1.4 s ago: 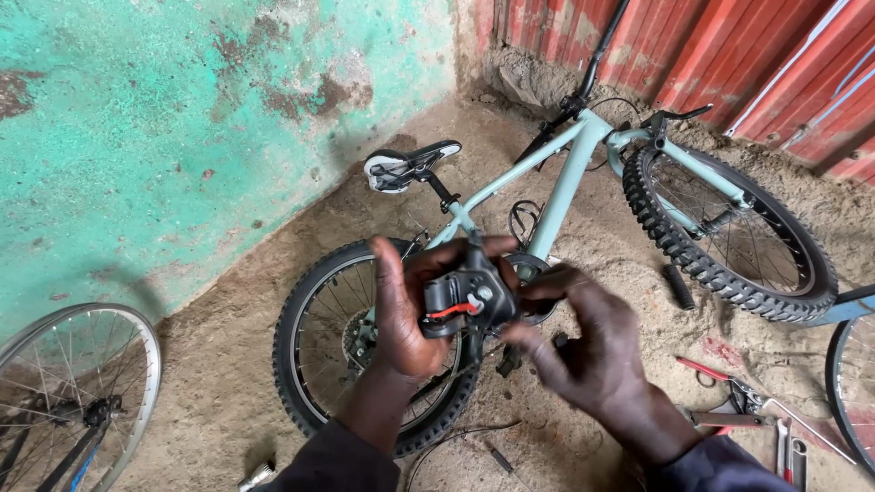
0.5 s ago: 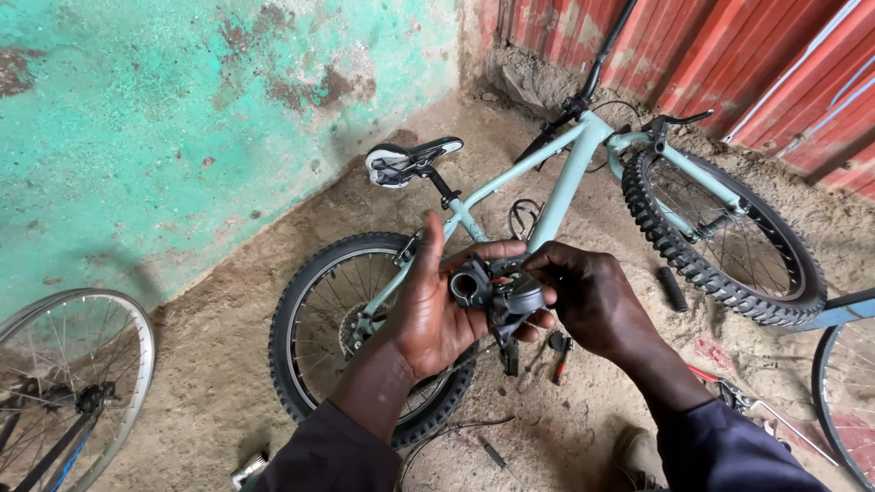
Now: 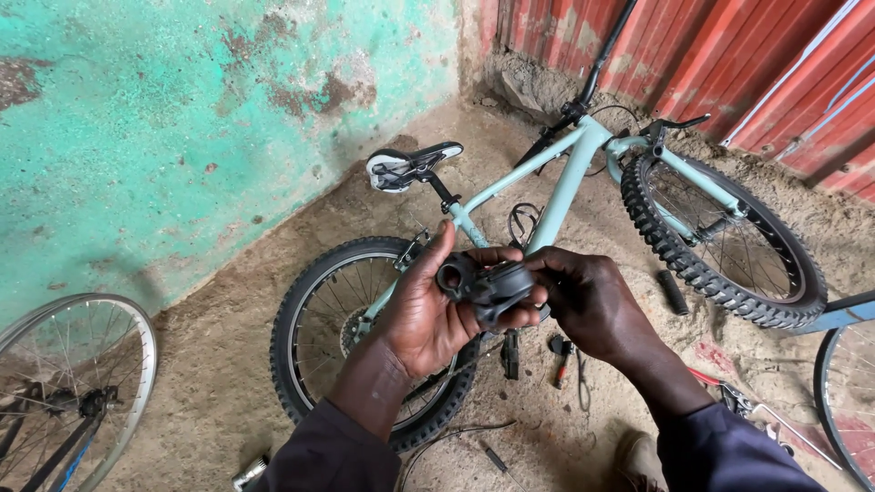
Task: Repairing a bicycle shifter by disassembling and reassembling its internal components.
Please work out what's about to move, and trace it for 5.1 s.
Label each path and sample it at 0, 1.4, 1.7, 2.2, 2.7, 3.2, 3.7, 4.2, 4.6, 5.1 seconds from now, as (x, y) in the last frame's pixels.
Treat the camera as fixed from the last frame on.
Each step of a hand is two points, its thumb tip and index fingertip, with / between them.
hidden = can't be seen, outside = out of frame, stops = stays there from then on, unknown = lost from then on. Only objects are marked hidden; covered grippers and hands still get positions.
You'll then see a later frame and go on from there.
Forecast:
black gear shifter with red indicator and cable: (492, 290) (540, 284) (502, 281) (515, 276) (520, 275) (511, 273) (506, 280) (515, 293) (518, 296) (510, 284)
left hand: (444, 220)/(520, 255) (514, 253)/(526, 270) (452, 233)/(526, 273) (464, 241)/(524, 260) (481, 250)/(523, 274) (476, 243)/(493, 267) (493, 265)/(500, 237) (506, 304)/(511, 271) (527, 308)/(500, 291) (526, 301)/(507, 253)
right hand: (551, 300)/(519, 279) (521, 310)/(525, 330) (526, 298)/(504, 291) (520, 302)/(498, 295) (515, 299)/(518, 309) (493, 312)/(485, 349) (521, 305)/(507, 298) (539, 316)/(509, 307) (518, 302)/(501, 307) (510, 295)/(498, 292)

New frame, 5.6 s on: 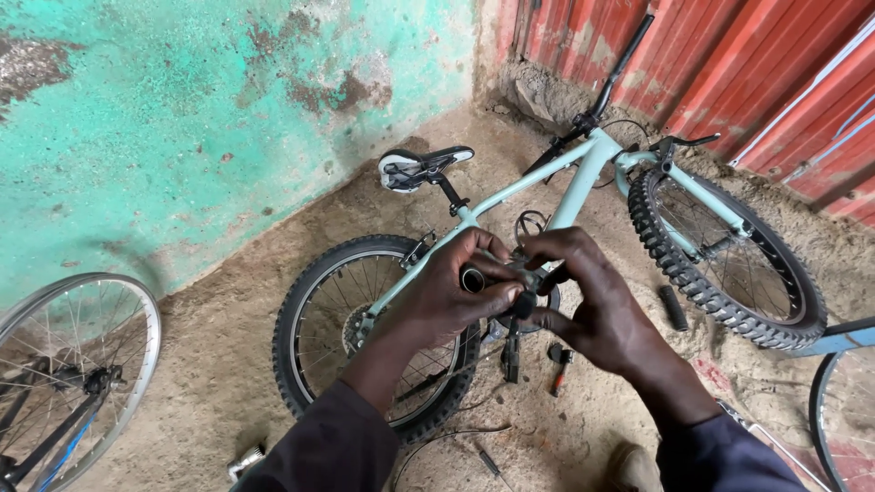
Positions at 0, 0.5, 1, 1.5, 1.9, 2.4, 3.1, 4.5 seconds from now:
black gear shifter with red indicator and cable: (509, 286) (495, 300) (472, 294) (473, 304) (478, 293) (551, 228) (553, 228) (547, 234)
left hand: (509, 289)/(502, 258) (495, 296)/(494, 268) (467, 270)/(480, 253) (474, 272)/(477, 257) (475, 258)/(472, 249) (563, 281)/(546, 227) (545, 258)/(542, 228) (539, 247)/(527, 237)
right hand: (524, 309)/(523, 243) (497, 335)/(497, 284) (471, 358)/(494, 290) (482, 330)/(490, 315) (480, 324)/(493, 306) (543, 283)/(558, 232) (547, 259)/(550, 235) (550, 239)/(537, 209)

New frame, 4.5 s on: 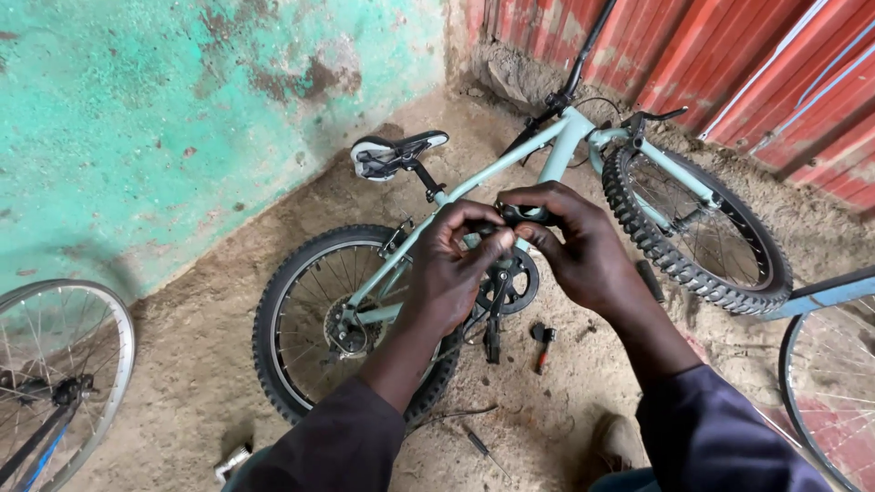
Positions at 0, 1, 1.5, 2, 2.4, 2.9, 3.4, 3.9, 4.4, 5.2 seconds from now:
black gear shifter with red indicator and cable: (514, 223) (522, 239) (523, 230) (531, 235) (529, 231) (533, 235) (544, 250) (543, 251) (533, 240) (540, 246)
left hand: (508, 237)/(496, 226) (525, 270)/(520, 244) (521, 262)/(519, 240) (533, 270)/(529, 239) (533, 265)/(526, 233) (533, 271)/(528, 241) (522, 292)/(537, 267) (516, 294)/(533, 273) (527, 290)/(526, 259) (521, 290)/(533, 270)
right hand: (517, 228)/(503, 198) (533, 239)/(529, 198) (534, 243)/(521, 230) (521, 248)/(517, 230) (522, 245)/(524, 232) (524, 238)/(523, 222) (530, 248)/(534, 228) (537, 248)/(538, 229) (525, 248)/(526, 231) (524, 252)/(524, 240)

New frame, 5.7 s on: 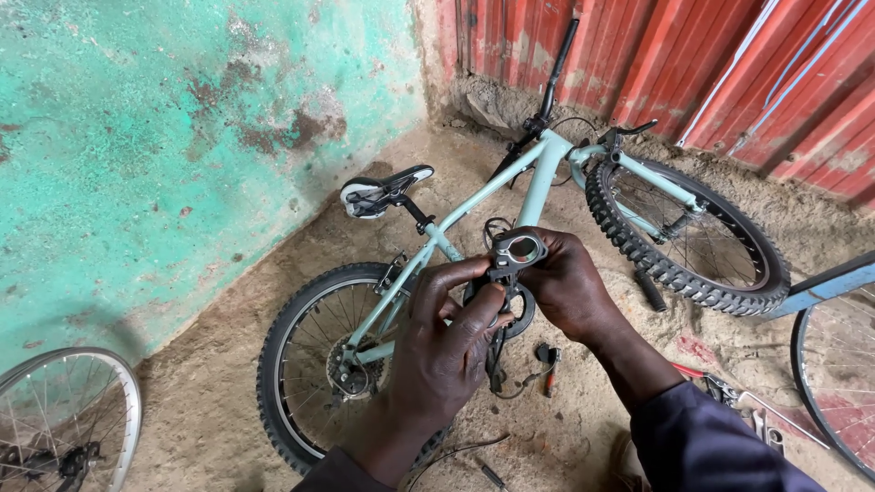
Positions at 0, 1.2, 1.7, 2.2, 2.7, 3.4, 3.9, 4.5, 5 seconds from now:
black gear shifter with red indicator and cable: (509, 265) (494, 262) (484, 271) (473, 266) (474, 265) (499, 265) (479, 259) (480, 262) (455, 245)
left hand: (487, 313)/(504, 289) (489, 315)/(465, 286) (468, 324)/(447, 282) (464, 316)/(436, 266) (468, 314)/(439, 272) (493, 325)/(494, 297) (474, 309)/(473, 286) (468, 314)/(470, 288) (439, 288)/(400, 237)
right hand: (501, 277)/(495, 263) (502, 268)/(492, 250) (503, 281)/(501, 283) (501, 273)/(498, 274) (499, 277)/(495, 272) (499, 298)/(486, 282) (471, 315)/(457, 265) (472, 305)/(467, 246) (486, 280)/(502, 267)

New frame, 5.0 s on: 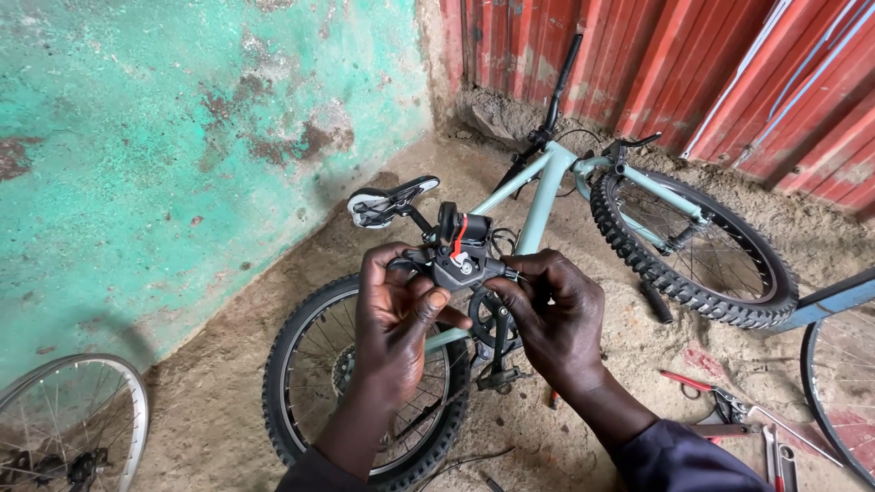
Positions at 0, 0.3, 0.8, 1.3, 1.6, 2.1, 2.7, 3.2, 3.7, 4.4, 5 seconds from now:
black gear shifter with red indicator and cable: (459, 254) (450, 256) (440, 252) (426, 255) (426, 263) (463, 316) (479, 294) (465, 318) (491, 270) (461, 300) (450, 297)
left hand: (443, 296)/(407, 246) (427, 290)/(404, 250) (419, 293)/(396, 234) (382, 265)/(401, 226) (383, 261)/(403, 249) (435, 277)/(452, 280) (418, 275)/(413, 304) (417, 291)/(395, 307) (461, 321)/(461, 348) (408, 266)/(452, 251) (405, 266)/(443, 271)
right hand: (490, 289)/(506, 277) (490, 289)/(505, 267) (495, 297)/(506, 291) (441, 349)/(441, 326) (443, 359)/(447, 350) (474, 341)/(467, 284) (457, 331)/(500, 244) (448, 379)/(460, 274) (476, 304)/(496, 236) (456, 338)/(472, 260) (456, 330)/(464, 270)

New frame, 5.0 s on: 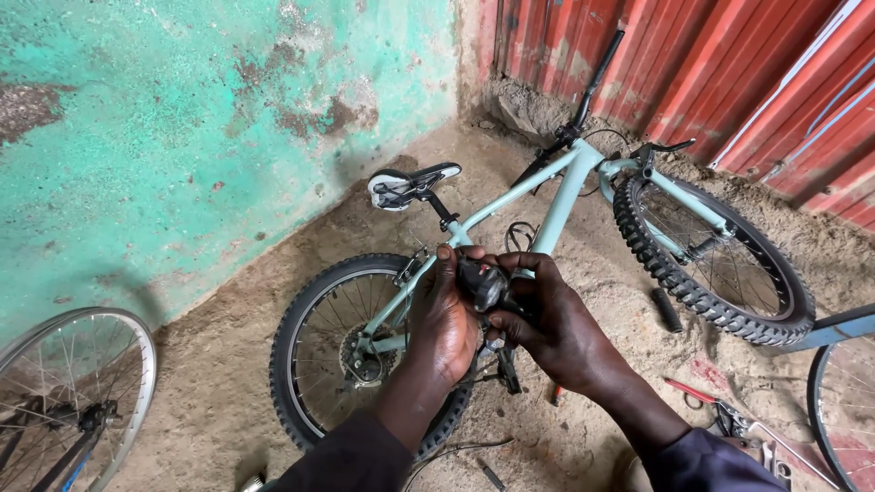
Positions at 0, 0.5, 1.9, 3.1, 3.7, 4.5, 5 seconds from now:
black gear shifter with red indicator and cable: (485, 284) (484, 287) (483, 302) (461, 297) (458, 300) (456, 305) (465, 319)
left hand: (440, 249)/(478, 257) (448, 239)/(482, 256) (448, 245)/(486, 268) (419, 245)/(433, 248) (415, 238)/(432, 250) (423, 236)/(437, 251) (432, 241)/(448, 258)
right hand: (491, 318)/(502, 258) (512, 316)/(514, 251) (501, 352)/(497, 264) (487, 335)/(492, 274) (491, 363)/(497, 276) (494, 356)/(501, 288) (498, 367)/(502, 318)

